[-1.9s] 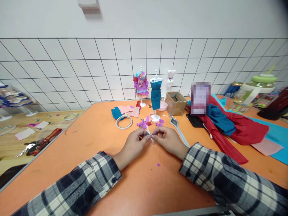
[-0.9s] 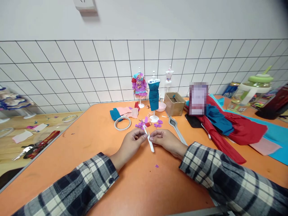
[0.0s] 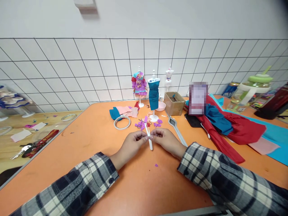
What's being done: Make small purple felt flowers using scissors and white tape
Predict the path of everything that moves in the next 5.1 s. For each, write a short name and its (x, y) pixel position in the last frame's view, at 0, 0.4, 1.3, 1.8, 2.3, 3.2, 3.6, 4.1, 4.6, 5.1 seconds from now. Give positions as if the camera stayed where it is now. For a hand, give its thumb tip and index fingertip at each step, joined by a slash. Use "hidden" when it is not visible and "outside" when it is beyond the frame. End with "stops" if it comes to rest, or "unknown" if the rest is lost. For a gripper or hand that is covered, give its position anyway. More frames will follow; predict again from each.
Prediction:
left hand: (151, 138)/(150, 140) (149, 140)/(149, 142) (150, 138)/(149, 142) (147, 135)/(148, 138) (147, 138)/(147, 142) (148, 139)/(147, 142) (147, 135)/(148, 137) (147, 134)/(149, 135) (147, 135)/(149, 134) (148, 134)/(149, 138)
right hand: (150, 137)/(150, 139) (149, 140)/(150, 141) (150, 136)/(150, 136) (149, 138)/(150, 121) (156, 134)/(153, 124) (150, 140)/(150, 140) (152, 136)/(149, 139) (151, 135)/(152, 134) (151, 134)/(152, 132) (151, 133)/(153, 132)

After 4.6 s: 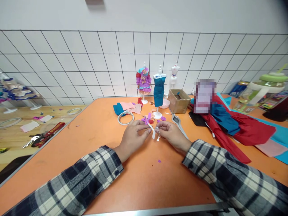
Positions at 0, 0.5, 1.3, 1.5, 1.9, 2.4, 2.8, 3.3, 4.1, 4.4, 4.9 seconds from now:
small felt piece with white tape: (153, 129) (155, 129) (153, 131) (153, 132) (150, 136) (152, 129) (151, 136) (153, 130) (156, 124) (152, 128) (151, 131)
left hand: (151, 131)/(153, 130) (152, 130)/(153, 134) (152, 133)/(152, 136) (152, 134)/(151, 137) (152, 138)/(154, 137) (154, 132)/(156, 132) (154, 135)/(154, 135) (153, 130)/(154, 130) (149, 128)/(149, 129) (152, 133)/(154, 133) (151, 134)/(152, 137)
right hand: (155, 130)/(157, 129) (156, 129)/(157, 128) (154, 133)/(154, 134) (155, 134)/(154, 135) (155, 137)/(152, 138) (156, 132)/(155, 132) (156, 136)/(153, 136) (155, 131)/(154, 132) (157, 127)/(157, 128) (154, 130)/(154, 130) (154, 133)/(153, 134)

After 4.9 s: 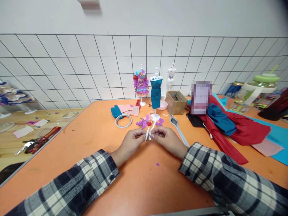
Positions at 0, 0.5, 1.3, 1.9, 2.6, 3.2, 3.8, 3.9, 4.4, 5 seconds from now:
small felt piece with white tape: (149, 134) (150, 133) (151, 136) (147, 136) (150, 134) (142, 127) (149, 134) (150, 134) (152, 139) (153, 137)
white tape backing strip: hidden hidden hidden hidden (151, 135) (154, 149) (175, 132) (173, 132) (179, 131) (178, 130)
left hand: (148, 137)/(150, 139) (150, 135)/(150, 138) (151, 136)/(152, 143) (150, 134)/(151, 139) (151, 136)/(152, 138) (144, 127)/(144, 130) (150, 135)/(151, 138) (151, 136)/(151, 139) (153, 139)/(153, 144) (154, 143)/(156, 145)
right hand: (151, 136)/(151, 137) (151, 135)/(151, 134) (152, 137)/(152, 138) (153, 136)/(151, 136) (153, 135)/(153, 135) (155, 139)/(156, 141) (177, 129)/(181, 131) (176, 129)/(181, 132) (175, 131)/(185, 132) (167, 121)/(169, 129)

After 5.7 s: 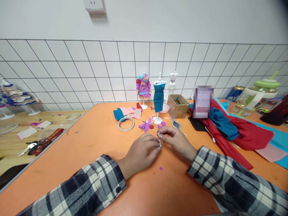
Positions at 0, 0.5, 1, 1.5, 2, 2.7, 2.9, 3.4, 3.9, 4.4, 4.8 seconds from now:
small felt piece with white tape: (160, 143) (159, 140) (159, 143) (156, 144) (149, 136) (156, 145) (156, 146) (155, 133) (156, 134) (151, 136) (156, 137)
white tape backing strip: (159, 139) (166, 129) (164, 144) (161, 144) (173, 127) (181, 126) hidden hidden hidden hidden (186, 130)
left hand: (159, 148)/(163, 149) (157, 139)/(160, 141) (156, 139)/(154, 135) (154, 144)/(156, 146) (150, 133)/(151, 136) (156, 142)/(157, 147) (158, 143)/(158, 148) (151, 136)/(154, 131) (153, 139)/(156, 135) (153, 135)/(151, 141) (156, 140)/(160, 140)
right hand: (158, 137)/(159, 136) (164, 134)/(165, 135) (160, 143)/(159, 144) (160, 143)/(158, 145) (171, 126)/(163, 126) (180, 128)/(177, 122) (178, 128)/(180, 118) (163, 138)/(159, 134) (164, 138)/(160, 138) (165, 124)/(164, 126) (156, 136)/(157, 138)

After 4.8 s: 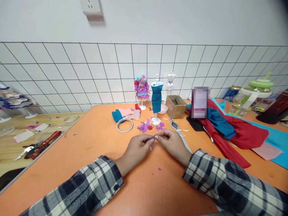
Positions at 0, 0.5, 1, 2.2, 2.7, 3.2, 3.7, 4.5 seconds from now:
small felt piece with white tape: (154, 138) (150, 147) (152, 145) (153, 140) (155, 139) (154, 141) stops
left hand: (154, 141)/(158, 140) (145, 130)/(146, 131) (147, 132)/(148, 132) (153, 142)/(155, 145) (152, 142)/(151, 150) (153, 142)/(153, 142) (153, 141)/(152, 144) (155, 143)/(154, 146)
right hand: (155, 137)/(155, 139) (154, 152)/(152, 149) (153, 146)/(153, 147) (156, 140)/(154, 140) (157, 139)/(155, 140) (157, 141)/(154, 142) (157, 136)/(156, 134) (156, 137)/(157, 140)

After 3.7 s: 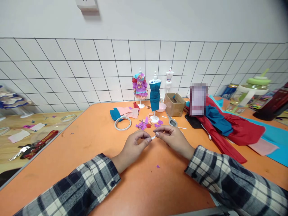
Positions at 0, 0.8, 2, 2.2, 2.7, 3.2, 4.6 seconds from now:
small felt piece with white tape: (153, 138) (154, 140) (147, 138) (147, 135) (155, 135) (155, 136) (151, 139)
left hand: (151, 139)/(151, 142) (153, 140)/(153, 143) (146, 138)/(145, 140) (146, 137)/(142, 139) (154, 145)/(154, 137) (154, 141)/(154, 139) (152, 138)/(152, 144)
right hand: (156, 133)/(154, 132) (154, 135)/(155, 138) (159, 127)/(159, 129) (158, 128)/(159, 130) (155, 133)/(156, 135) (155, 133)/(156, 136) (155, 141)/(150, 134)

